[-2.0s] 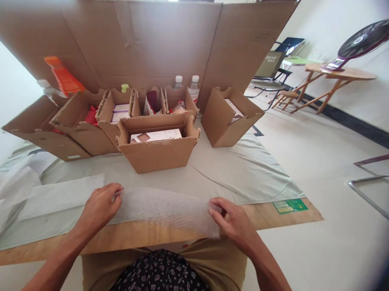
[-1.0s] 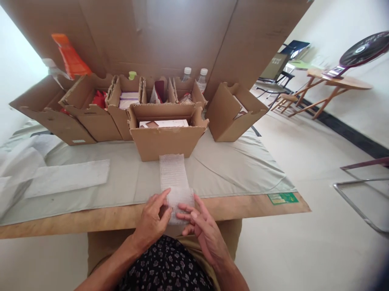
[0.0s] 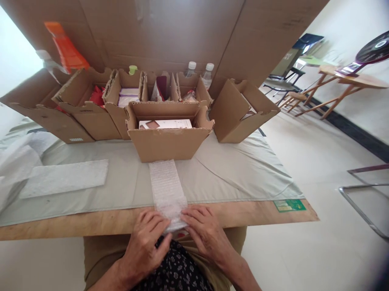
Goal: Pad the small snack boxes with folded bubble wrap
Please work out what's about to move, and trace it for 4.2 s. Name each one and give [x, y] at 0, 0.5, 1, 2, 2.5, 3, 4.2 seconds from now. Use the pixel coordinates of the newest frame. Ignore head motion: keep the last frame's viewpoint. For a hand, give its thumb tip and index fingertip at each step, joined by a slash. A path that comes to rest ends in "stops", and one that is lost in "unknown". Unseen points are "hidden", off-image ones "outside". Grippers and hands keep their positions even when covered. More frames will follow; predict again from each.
bubble wrap strip: [168, 196] [166, 190] [166, 188] [156, 191] [176, 207] [206, 114] [198, 124]
left hand: [166, 230]/[172, 222] [163, 210]/[165, 201] [157, 195]/[159, 191] [147, 193]/[146, 172] [162, 201]/[167, 198] [153, 192]/[157, 187] [141, 153]/[127, 137]
right hand: [190, 223]/[179, 218] [185, 215]/[176, 210] [182, 200]/[176, 191] [165, 186]/[163, 183] [190, 202]/[184, 192] [213, 105]/[211, 106] [221, 135]/[222, 122]

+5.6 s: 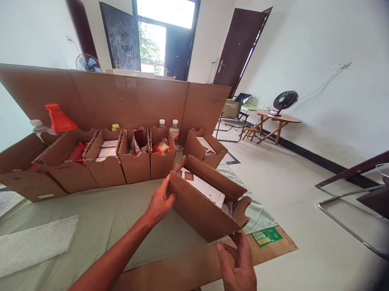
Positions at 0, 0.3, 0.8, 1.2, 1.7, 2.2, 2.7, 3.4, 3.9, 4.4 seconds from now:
bubble wrap strip: [227, 209] [222, 211] [219, 198] [213, 195] hidden hidden hidden hidden hidden hidden
cardboard box holding a white carton: [207, 200] [208, 197] [207, 185] [206, 180] [207, 176] [192, 159] [190, 156] [186, 152] stops
cardboard box holding a red and yellow snack pack: [162, 154] [162, 154] [162, 154] [162, 154] [162, 154] [162, 154] [162, 154] [165, 153] [177, 207] [187, 227]
left hand: [175, 193]/[173, 174] [185, 195]/[174, 177] [194, 191]/[185, 176] [192, 187]/[184, 174] [196, 192]/[190, 175] [191, 188]/[185, 177] [161, 213]/[164, 207] [150, 208]/[152, 204] [132, 201]/[129, 192] [133, 216]/[140, 202]
right hand: [222, 239]/[236, 224] [218, 230]/[236, 214] [214, 213]/[228, 197] [208, 209]/[225, 195] [208, 210]/[224, 197] [196, 178]/[206, 171] [186, 181]/[184, 173] [167, 160]/[166, 158] [195, 240]/[188, 243] unknown

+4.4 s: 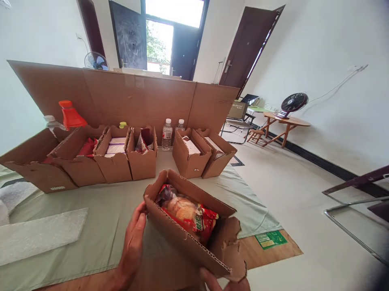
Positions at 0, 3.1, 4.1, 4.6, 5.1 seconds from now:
cardboard box holding a red and yellow snack pack: [191, 225] [139, 181] [131, 183] stops
bubble wrap strip: [41, 235] [41, 235] [136, 255] [154, 249] [156, 249]
left hand: [140, 211]/[147, 199] [111, 215]/[104, 195] outside [134, 290]/[142, 287] [141, 273]/[147, 258]

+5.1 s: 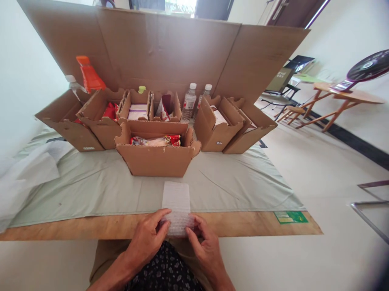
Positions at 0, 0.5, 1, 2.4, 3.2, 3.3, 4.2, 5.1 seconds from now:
bubble wrap strip: [177, 209] [185, 218] [173, 197] [178, 217] [167, 206] [168, 206] [163, 202] [160, 200]
left hand: [168, 224]/[172, 214] [158, 201]/[160, 189] [142, 196]/[140, 185] [145, 198]/[147, 201] [155, 230]/[160, 225] [155, 224]/[160, 217] [154, 216]/[157, 210] [147, 208]/[147, 199]
right hand: [189, 228]/[187, 218] [208, 213]/[206, 217] [223, 194]/[217, 189] [196, 229]/[205, 205] [175, 238]/[172, 225] [180, 240]/[179, 220] [175, 220]/[170, 213] [171, 210]/[163, 206]

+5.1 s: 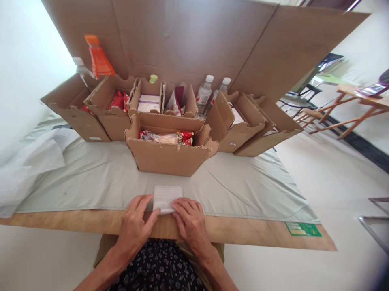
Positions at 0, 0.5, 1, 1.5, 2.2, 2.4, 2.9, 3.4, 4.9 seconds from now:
cardboard box holding a red and yellow snack pack: [169, 147] [169, 147] [169, 147] [171, 147] [172, 148] [174, 150] [172, 167] [227, 174] [214, 119]
bubble wrap strip: [167, 199] [171, 223] [247, 173] [189, 155] [195, 153] [197, 152] [202, 166] hidden hidden
left hand: [154, 207]/[153, 197] [169, 229]/[175, 221] [156, 171]/[162, 149] [152, 160]/[162, 158] [148, 154]/[138, 139] [155, 157]/[144, 142] [146, 179]/[131, 154] [192, 171]/[188, 151] [200, 149]/[196, 139]
right hand: [178, 211]/[170, 206] [176, 234]/[178, 205] [257, 176]/[256, 165] [196, 149]/[198, 153] [222, 161]/[222, 147] [196, 163]/[198, 156] [206, 182]/[207, 179] [242, 196]/[242, 200] [203, 154]/[206, 141]

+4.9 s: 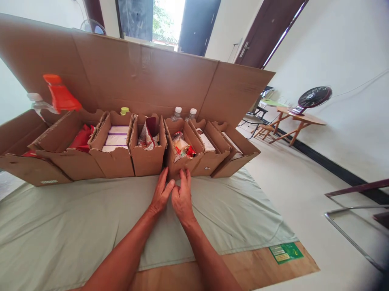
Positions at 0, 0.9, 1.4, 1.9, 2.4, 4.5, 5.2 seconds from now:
cardboard box holding a red and yellow snack pack: [182, 150] [180, 149] [179, 148] [178, 142] stops
cardboard box holding maroon and white snack bags: [148, 146] [148, 146] [148, 146] [148, 160] [188, 229] [153, 187] [153, 187]
left hand: [172, 180]/[169, 167] [175, 189]/[174, 178] [174, 187]/[173, 174] [142, 213]/[144, 201] [134, 245]/[126, 215] unknown
right hand: [176, 184]/[178, 169] [195, 158]/[190, 147] [181, 156]/[176, 150] [156, 170]/[153, 174] [246, 267]/[249, 232] [131, 270]/[124, 250] [103, 267]/[86, 280]

